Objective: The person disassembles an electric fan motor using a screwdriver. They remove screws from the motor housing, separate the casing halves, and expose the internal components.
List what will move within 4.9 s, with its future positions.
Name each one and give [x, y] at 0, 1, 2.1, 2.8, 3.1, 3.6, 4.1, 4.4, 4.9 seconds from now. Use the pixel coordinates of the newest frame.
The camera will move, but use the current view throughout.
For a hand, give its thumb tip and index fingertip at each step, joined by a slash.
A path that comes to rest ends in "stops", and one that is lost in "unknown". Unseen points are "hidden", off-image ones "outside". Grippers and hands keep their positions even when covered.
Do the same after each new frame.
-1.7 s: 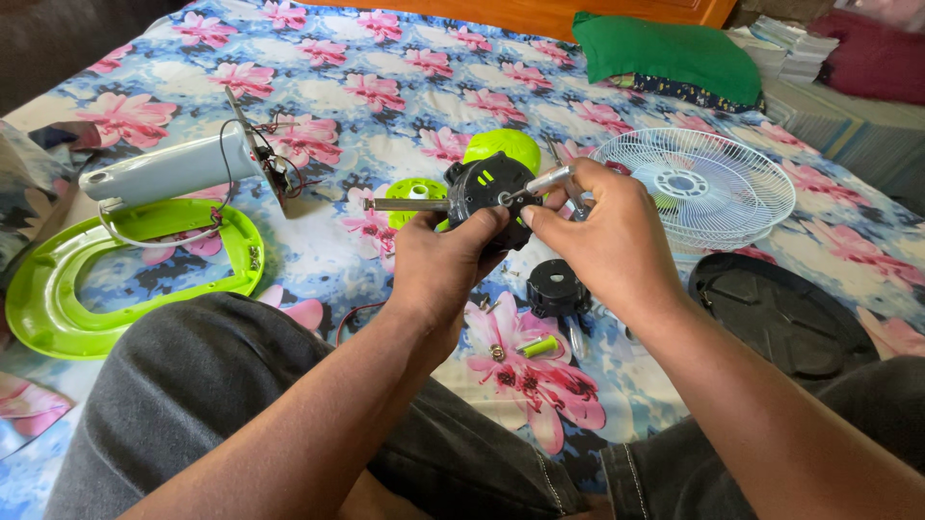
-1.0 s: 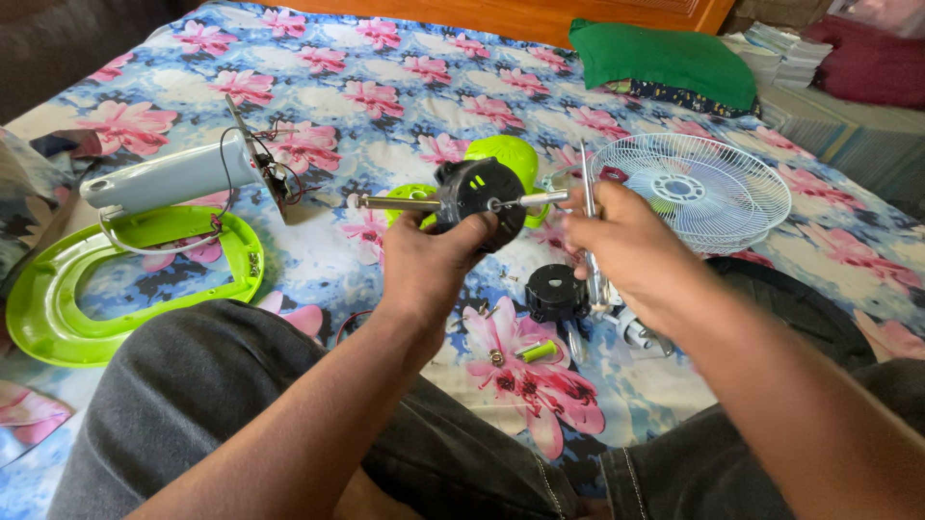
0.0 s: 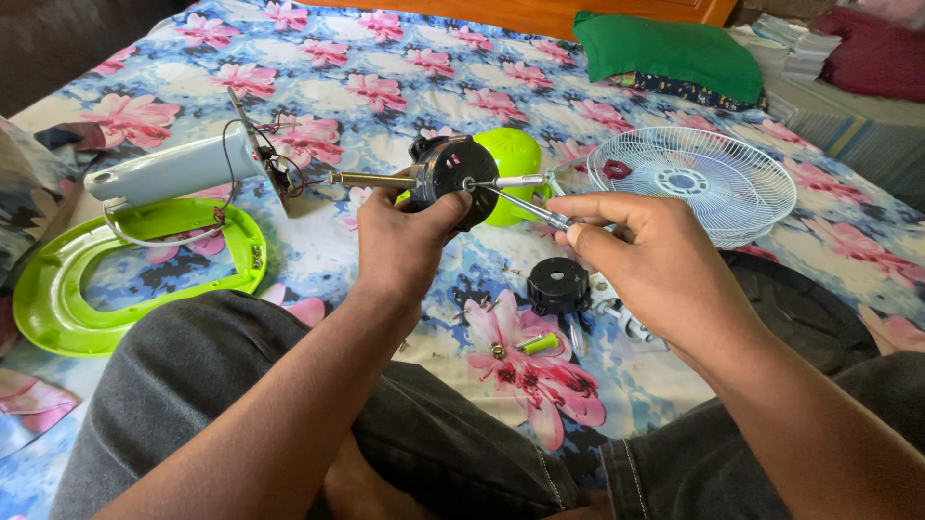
silver screwdriver: [556, 220] [558, 220] [566, 217] [564, 225] [560, 231] [557, 240] [555, 236] [554, 240] [550, 231]
left hand: [461, 196]/[437, 173] [463, 199]/[441, 185] [462, 197]/[441, 190] [470, 208]/[432, 171] [468, 205]/[421, 159] [464, 204]/[412, 154] [466, 204]/[410, 148] [464, 203]/[412, 148] [463, 200]/[423, 161]
right hand: [574, 233]/[555, 206] [572, 240]/[552, 209] [573, 238]/[555, 204] [583, 243]/[566, 214] [568, 249]/[569, 234] [564, 238]/[560, 261] [557, 247]/[555, 244] [569, 240]/[554, 255] [557, 245]/[559, 232]

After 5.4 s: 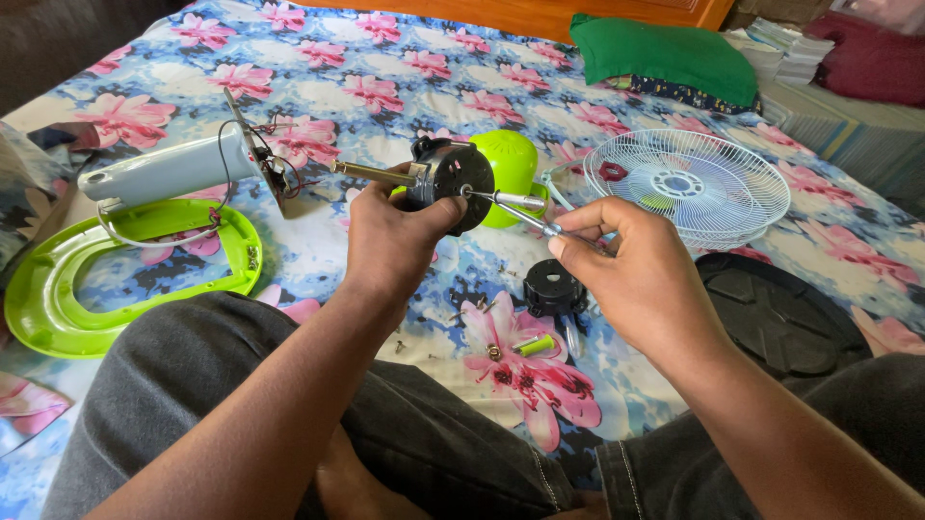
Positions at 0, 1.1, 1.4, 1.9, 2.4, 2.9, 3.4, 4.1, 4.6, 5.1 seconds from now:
silver screwdriver: [549, 228] [549, 229] [551, 229] [539, 238] [541, 246] [532, 248] [534, 254] [530, 265] stops
left hand: [459, 204]/[433, 172] [452, 198]/[435, 174] [456, 203]/[407, 154] [460, 209]/[411, 144] [459, 211]/[421, 141] [455, 208]/[419, 139] [455, 212]/[419, 143] [461, 220]/[428, 151] stops
right hand: [553, 242]/[557, 226] [561, 240]/[555, 224] [564, 241]/[560, 221] [546, 255]/[546, 267] [556, 262]/[547, 260] [551, 260]/[542, 261] [538, 269]/[530, 278] [547, 262]/[516, 271] [540, 265]/[517, 278] [538, 268]/[526, 281]

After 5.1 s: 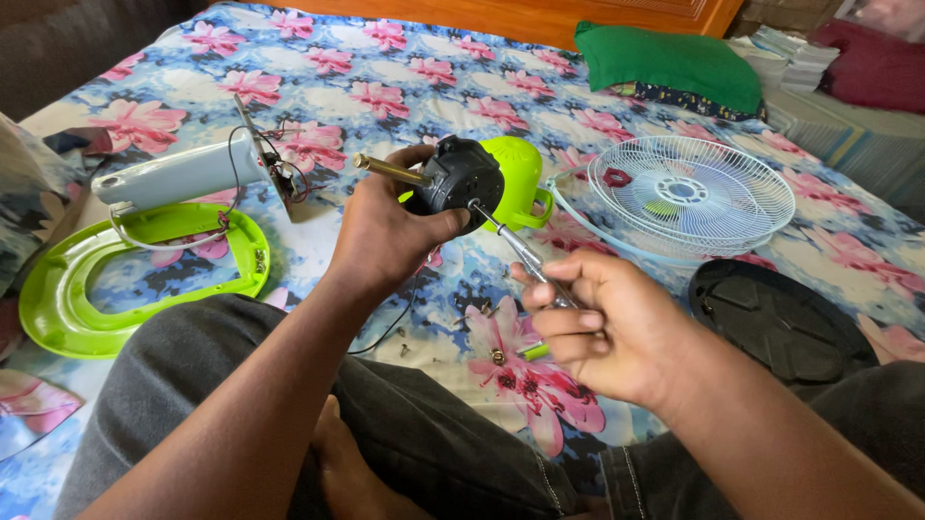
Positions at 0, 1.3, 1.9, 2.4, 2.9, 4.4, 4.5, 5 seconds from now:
black fan motor with metal shaft: [462, 182] [467, 191] [472, 187] [471, 186] [465, 188] [477, 190] [480, 189] [410, 163]
silver screwdriver: [538, 273] [547, 275] [550, 273] [556, 286] [537, 268] [557, 289] [552, 279] [579, 305]
left hand: [462, 223]/[434, 156] [467, 230]/[443, 162] [471, 228]/[440, 162] [472, 229]/[443, 160] [467, 232]/[442, 162] [478, 234]/[454, 164] [479, 234]/[452, 164] [401, 159]/[406, 161]
right hand: [542, 273]/[531, 285] [549, 274]/[545, 279] [558, 259]/[527, 268] [558, 267]/[547, 269] [550, 270]/[542, 268] [550, 265]/[531, 282] [552, 266]/[539, 284] [559, 267]/[548, 282]

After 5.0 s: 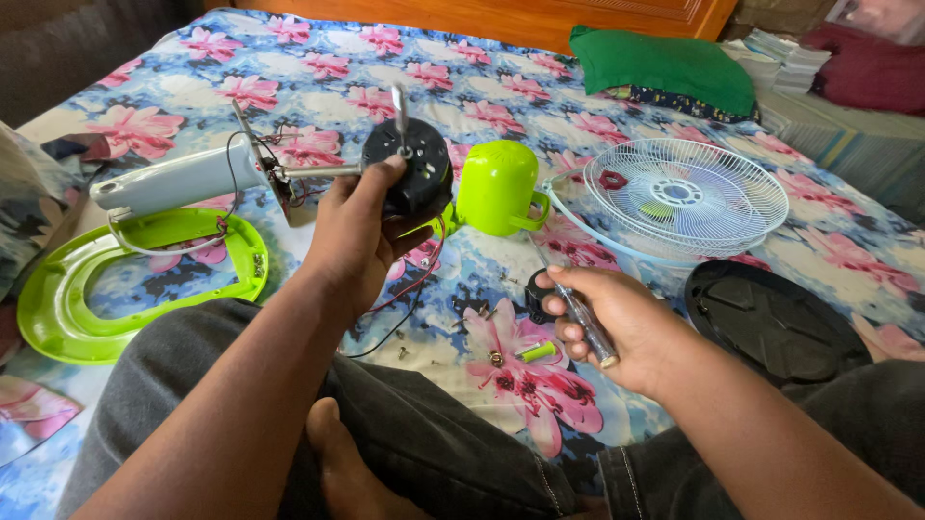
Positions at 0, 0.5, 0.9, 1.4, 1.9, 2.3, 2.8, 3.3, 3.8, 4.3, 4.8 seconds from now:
black fan motor with metal shaft: [408, 168] [529, 221] [529, 224] [539, 226] [539, 224] [537, 234] [373, 147] [381, 165] [383, 168] [379, 169] [375, 177]
silver screwdriver: [575, 306] [604, 248] [586, 241] [602, 227] [603, 230] [592, 249] [549, 316] [498, 333] [496, 338] [494, 335] [509, 318]
left hand: [399, 163]/[404, 166] [498, 194]/[524, 222] [477, 165]/[532, 222] [483, 158]/[533, 218] [480, 157]/[533, 219] [493, 189]/[531, 229] [331, 129]/[384, 165] [351, 151]/[394, 177] [352, 157]/[396, 183] [347, 156]/[394, 184] [353, 163]/[392, 194]
right hand: [556, 268]/[545, 283] [567, 259]/[570, 212] [546, 275]/[544, 247] [545, 260]/[551, 237] [548, 265]/[557, 241] [541, 274]/[548, 248] [534, 300]/[526, 278] [510, 349]/[497, 322] [506, 350]/[490, 324] [506, 348]/[490, 319] [522, 332]/[507, 310]

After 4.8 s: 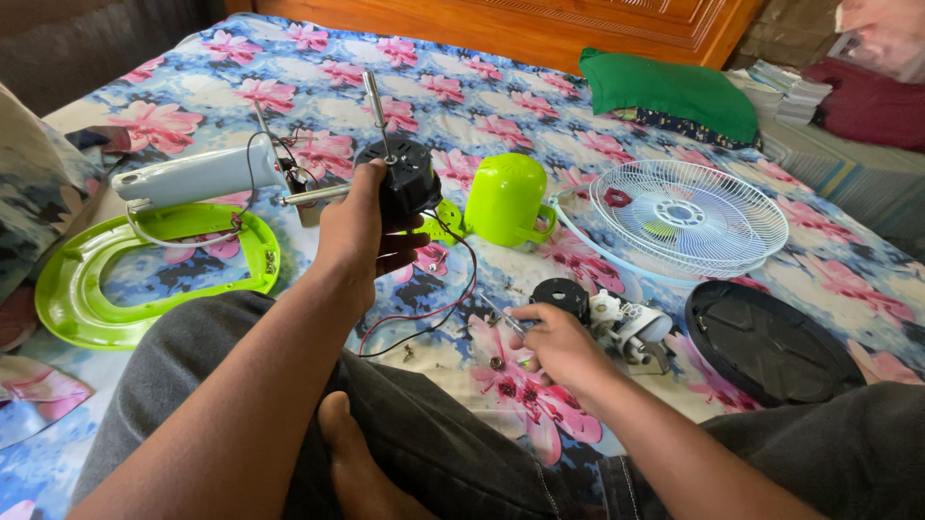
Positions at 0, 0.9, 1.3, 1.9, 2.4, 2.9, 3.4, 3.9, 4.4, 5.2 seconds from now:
black fan motor with metal shaft: [396, 181] [467, 230] [476, 239] [481, 240] [481, 241] [483, 242] [485, 243] [488, 245] [488, 247] [525, 294]
silver screwdriver: [515, 325] [544, 266] stops
left hand: [377, 166]/[411, 198] [452, 221]/[474, 239] [464, 228]/[482, 245] [468, 230]/[491, 251] [465, 228]/[481, 245] [469, 229]/[487, 251] [468, 229]/[488, 253] [469, 231]/[493, 255] [471, 233]/[492, 255] [524, 273]/[515, 314]
right hand: [527, 339]/[513, 317] [560, 287]/[536, 249] [558, 291]/[533, 251] [558, 291]/[536, 249] [560, 280]/[538, 250] [562, 277]/[541, 250] [563, 276]/[541, 253] [563, 269]/[544, 252] [566, 273]/[546, 253] [540, 281]/[550, 275]

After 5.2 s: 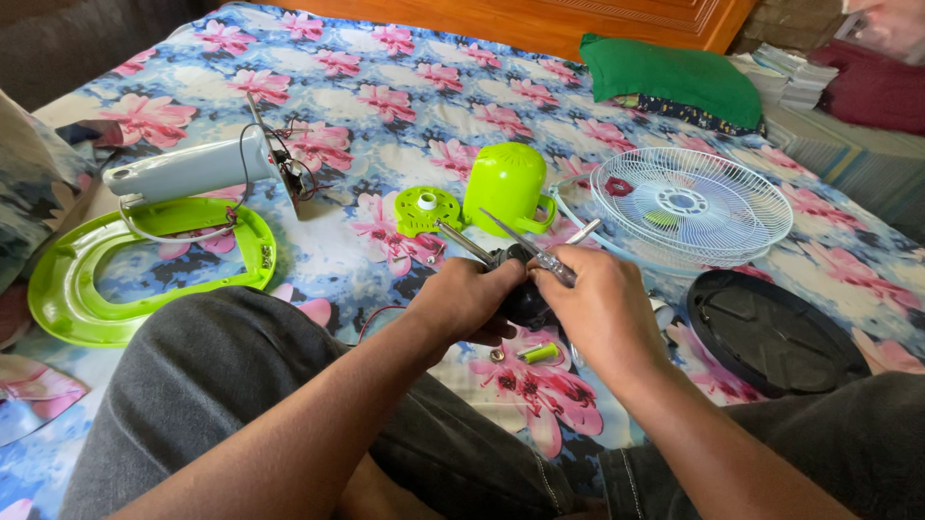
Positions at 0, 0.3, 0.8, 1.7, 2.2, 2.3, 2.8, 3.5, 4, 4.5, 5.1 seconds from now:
black fan motor with metal shaft: [523, 286] [514, 277] [532, 307] [525, 327] [526, 326] [528, 323] [508, 285] [516, 314] [517, 318] [517, 317] [504, 316]
silver screwdriver: [546, 260] [565, 251] [580, 258] [559, 283] [566, 283] [567, 280] [622, 245] [623, 283] [621, 283] [619, 287] [604, 304]
left hand: [522, 265]/[513, 307] [505, 257]/[500, 294] [530, 296]/[505, 308] [527, 305]/[496, 334] [527, 301]/[500, 330] [527, 299]/[501, 327] [502, 258]/[490, 296] [512, 281]/[500, 319] [516, 283]/[501, 324] [513, 284]/[498, 323] [514, 295]/[483, 316]
right hand: [538, 273]/[548, 267] [544, 252]/[552, 250] [563, 284]/[571, 290] [544, 312]/[572, 321] [547, 302]/[564, 317] [553, 295]/[562, 313] [645, 250]/[628, 239] [631, 288]/[615, 285] [628, 288]/[611, 283] [629, 289]/[612, 287] [621, 294]/[623, 317]

